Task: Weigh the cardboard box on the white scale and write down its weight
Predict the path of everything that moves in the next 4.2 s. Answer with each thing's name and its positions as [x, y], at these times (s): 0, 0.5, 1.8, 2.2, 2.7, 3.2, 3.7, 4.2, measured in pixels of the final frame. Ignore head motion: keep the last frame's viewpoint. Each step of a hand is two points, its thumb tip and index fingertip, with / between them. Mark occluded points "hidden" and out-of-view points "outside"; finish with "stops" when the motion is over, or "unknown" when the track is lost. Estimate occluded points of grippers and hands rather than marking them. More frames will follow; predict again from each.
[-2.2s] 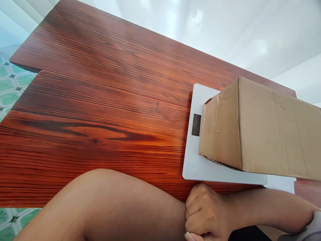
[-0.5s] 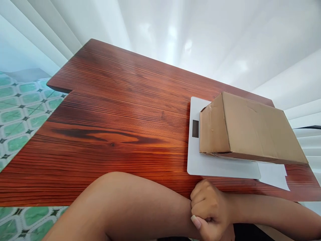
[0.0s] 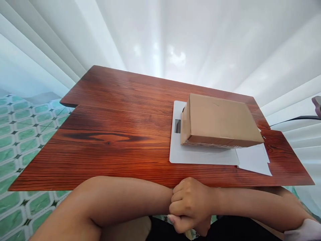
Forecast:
brown cardboard box: [220, 121] [220, 121] [219, 123] [220, 123] [220, 122] [207, 114] [157, 104] [122, 108]
left hand: [203, 206]/[202, 196] [214, 212]/[210, 211] [196, 126]/[181, 110] [196, 127]/[186, 111] [196, 129]/[185, 110] [174, 124]/[166, 103] [103, 119]/[96, 95] [61, 125]/[51, 102]
right hand: [168, 219]/[181, 214] [216, 198]/[225, 207] [258, 138]/[244, 123] [260, 140]/[241, 124] [260, 141]/[242, 124] [248, 131]/[233, 114] [200, 114]/[195, 98] [164, 112]/[159, 97]

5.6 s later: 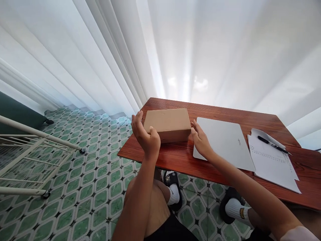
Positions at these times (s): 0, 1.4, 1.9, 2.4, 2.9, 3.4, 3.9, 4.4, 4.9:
brown cardboard box: [168, 124] [212, 131] stops
black pen: [273, 145] [273, 145] [272, 143] [289, 139] outside outside outside outside outside
left hand: [151, 130]/[142, 112] [305, 200]/[311, 201] [290, 191]/[292, 191] [287, 190]/[289, 184] [291, 191]/[295, 179] [292, 192]/[294, 179] [293, 192]/[294, 179] [291, 191]/[292, 178] [293, 192]/[295, 179]
right hand: [191, 127]/[192, 119] [279, 147]/[276, 144] [276, 148]/[275, 148] [288, 148]/[290, 148] [296, 155]/[295, 158] [290, 154]/[297, 164] [290, 156]/[298, 164] [289, 156]/[298, 164] [302, 151]/[304, 158]

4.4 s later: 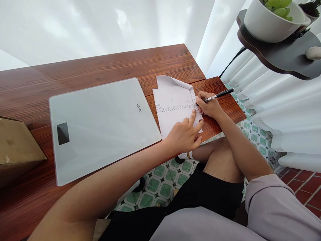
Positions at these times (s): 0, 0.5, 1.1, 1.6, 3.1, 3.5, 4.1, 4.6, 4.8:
brown cardboard box: [13, 149] [13, 149] [13, 149] [13, 149] outside outside outside hidden hidden
black pen: [215, 97] [221, 97] [184, 97] [184, 99] [188, 95] stops
left hand: [199, 135]/[200, 121] [200, 135]/[202, 120] [200, 136]/[205, 137] [204, 138]/[215, 143] unknown
right hand: [195, 99]/[202, 105] [201, 88]/[205, 95] [191, 95]/[188, 89] [189, 93]/[183, 94] outside outside outside outside unknown

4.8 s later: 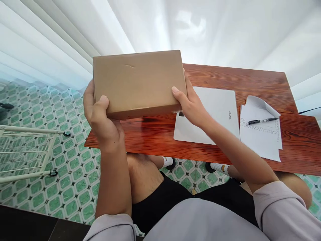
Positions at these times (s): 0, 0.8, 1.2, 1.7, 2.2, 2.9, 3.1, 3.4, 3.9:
brown cardboard box: [138, 84] [212, 83] [230, 89] [225, 93] [227, 100] [226, 103] [226, 103] [226, 103] hidden
left hand: [110, 103]/[97, 79] [187, 91]/[183, 67] [205, 99]/[204, 74] [197, 100]/[194, 79] [197, 104]/[193, 88] [195, 106]/[190, 91] stops
right hand: [171, 86]/[179, 61] [260, 94]/[256, 74] [276, 106]/[268, 88] [264, 106]/[258, 90] [258, 108]/[252, 95] [253, 109]/[249, 96] [253, 109]/[250, 95] [249, 109]/[250, 95] [307, 132]/[272, 133]

